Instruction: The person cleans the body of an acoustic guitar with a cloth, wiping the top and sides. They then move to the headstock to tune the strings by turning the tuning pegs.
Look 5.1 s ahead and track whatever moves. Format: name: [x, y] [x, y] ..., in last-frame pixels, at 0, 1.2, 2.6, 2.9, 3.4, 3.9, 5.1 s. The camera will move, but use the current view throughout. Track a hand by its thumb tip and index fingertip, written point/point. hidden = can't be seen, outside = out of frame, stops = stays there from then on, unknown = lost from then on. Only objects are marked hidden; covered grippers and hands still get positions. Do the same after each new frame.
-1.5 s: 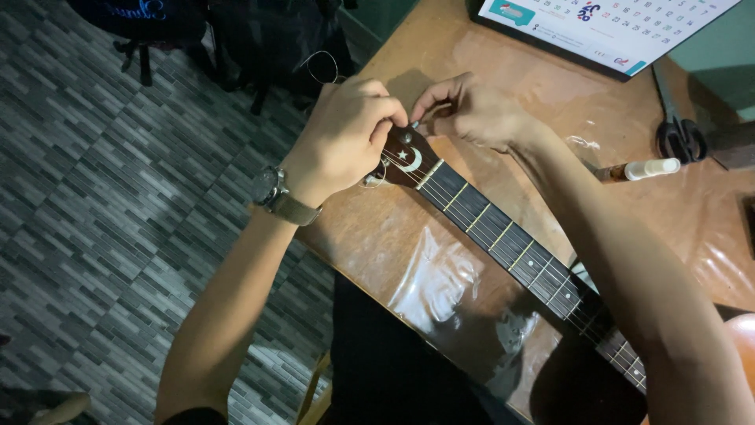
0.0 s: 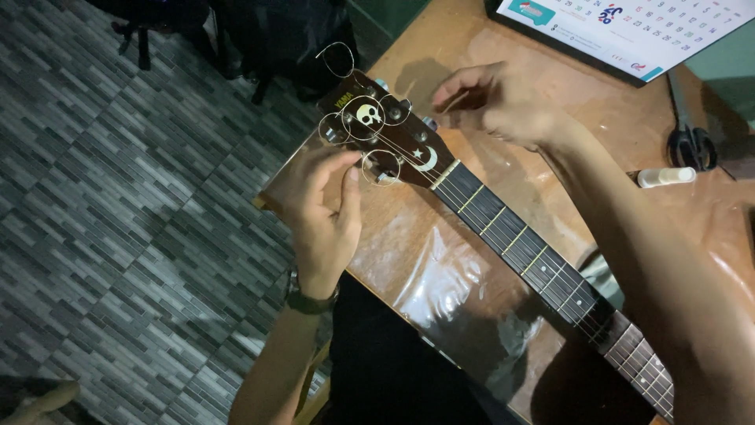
thin steel guitar string: [419, 144] [418, 133] [437, 135] [433, 128] [426, 123] [439, 123] [449, 141]
left hand: [355, 169]/[355, 155] [403, 139]/[414, 129] [403, 130]/[415, 137] [413, 130]/[422, 132] [411, 130]/[425, 128] [438, 136]/[447, 116] [442, 130]/[443, 133]
right hand: [454, 124]/[436, 109] [441, 126]/[428, 120] [462, 147]/[454, 156] [449, 139]/[457, 143] [433, 138]/[426, 145] [446, 117]/[444, 123] [454, 146]/[454, 149]

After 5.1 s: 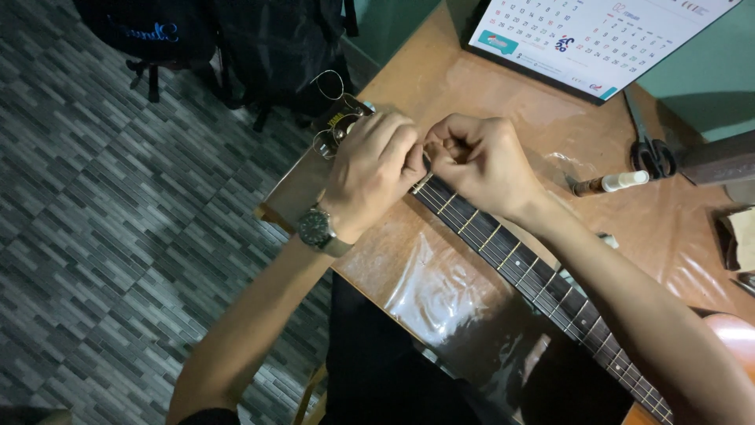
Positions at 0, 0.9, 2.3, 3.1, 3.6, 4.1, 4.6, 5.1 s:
thin steel guitar string: [426, 149] [430, 146] [411, 143] [429, 130] [431, 138] [439, 136] [438, 149] [434, 170]
left hand: [418, 138]/[419, 140] [428, 150]/[426, 149] [393, 143]/[403, 140] [426, 135]/[422, 133] [422, 144]/[420, 140] [434, 153]/[435, 123] [434, 157]/[434, 151] [433, 176]/[424, 176]
right hand: [429, 151]/[429, 155] [434, 143]/[431, 144] [414, 143]/[410, 147] [438, 134]/[440, 136] [437, 138]/[444, 143] [442, 132]/[444, 141] [438, 149]/[442, 149] [438, 176]/[437, 175]

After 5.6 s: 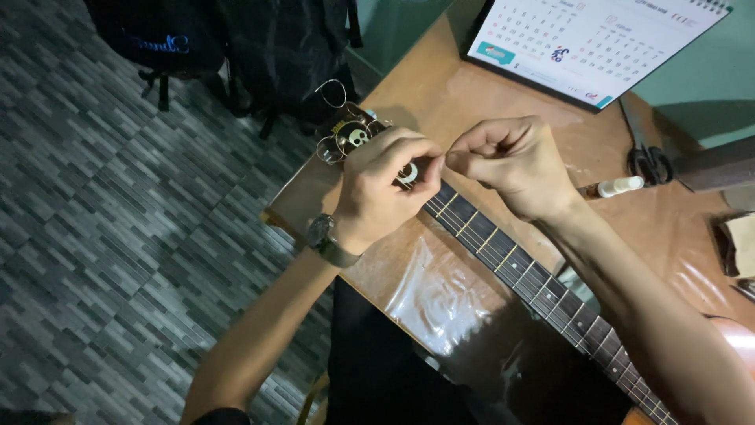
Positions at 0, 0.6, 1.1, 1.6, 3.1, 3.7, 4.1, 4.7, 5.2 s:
thin steel guitar string: [445, 156] [446, 172] [455, 166] [453, 173] [413, 152] [421, 138] [425, 136] [421, 156] [402, 147]
left hand: [444, 154]/[442, 149] [438, 171]/[443, 167] [449, 166]/[457, 161] [449, 170]/[455, 169] [401, 155]/[406, 153] [417, 138]/[422, 134] [430, 145]/[423, 129] [423, 161]/[421, 153] [397, 144]/[401, 145]
right hand: [447, 163]/[451, 157] [444, 181]/[442, 177] [458, 173]/[457, 169] [461, 182]/[456, 172] [418, 152]/[419, 157] [421, 137]/[419, 134] [428, 131]/[422, 133] [426, 158]/[422, 154] [410, 154]/[414, 152]

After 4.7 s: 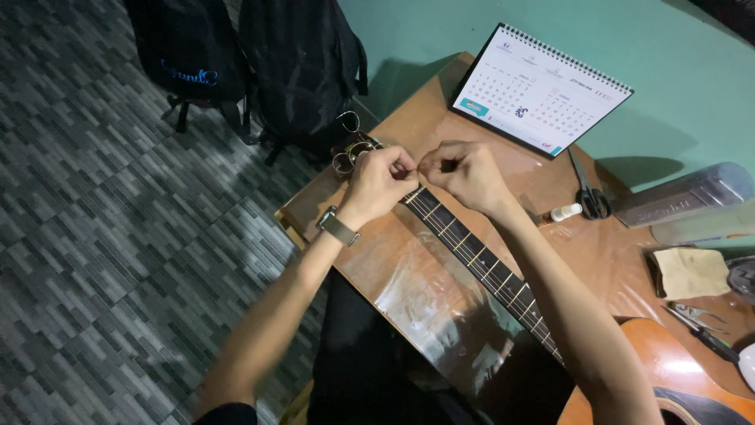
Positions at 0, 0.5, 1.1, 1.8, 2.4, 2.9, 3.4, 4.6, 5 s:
thin steel guitar string: [418, 171] [402, 168] [407, 168] [406, 171] [405, 162] [411, 168] [410, 165] stops
left hand: [418, 177]/[417, 171] [398, 166]/[401, 167] [404, 165]/[403, 169] [404, 172]/[401, 180] [396, 164]/[404, 158] [405, 171]/[408, 165] [401, 169]/[396, 172] [396, 165]/[402, 166] [395, 165]/[400, 167]
right hand: [421, 171]/[419, 168] [408, 172]/[411, 170] [409, 172]/[413, 173] [409, 179]/[408, 178] [422, 171]/[421, 172] [417, 170]/[415, 168] [414, 167]/[418, 169] [404, 167]/[405, 165] [407, 163]/[408, 167]

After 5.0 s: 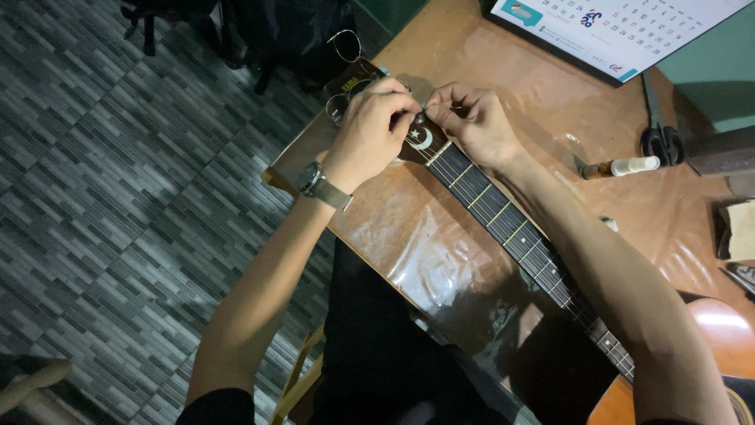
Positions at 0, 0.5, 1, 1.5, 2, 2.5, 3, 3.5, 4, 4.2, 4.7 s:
left hand: [409, 111]/[416, 113] [409, 111]/[418, 111] [410, 111]/[417, 110] [411, 111]/[417, 111] [404, 111]/[406, 117] [406, 102]/[408, 103] stops
right hand: [427, 108]/[428, 112] [427, 109]/[427, 111] [425, 111]/[426, 112] [424, 113]/[426, 116] [434, 119]/[424, 119] [480, 153]/[460, 147] [476, 156]/[468, 141] [427, 118]/[417, 105] [437, 113]/[426, 110] [437, 108]/[427, 99] [430, 112]/[424, 105]

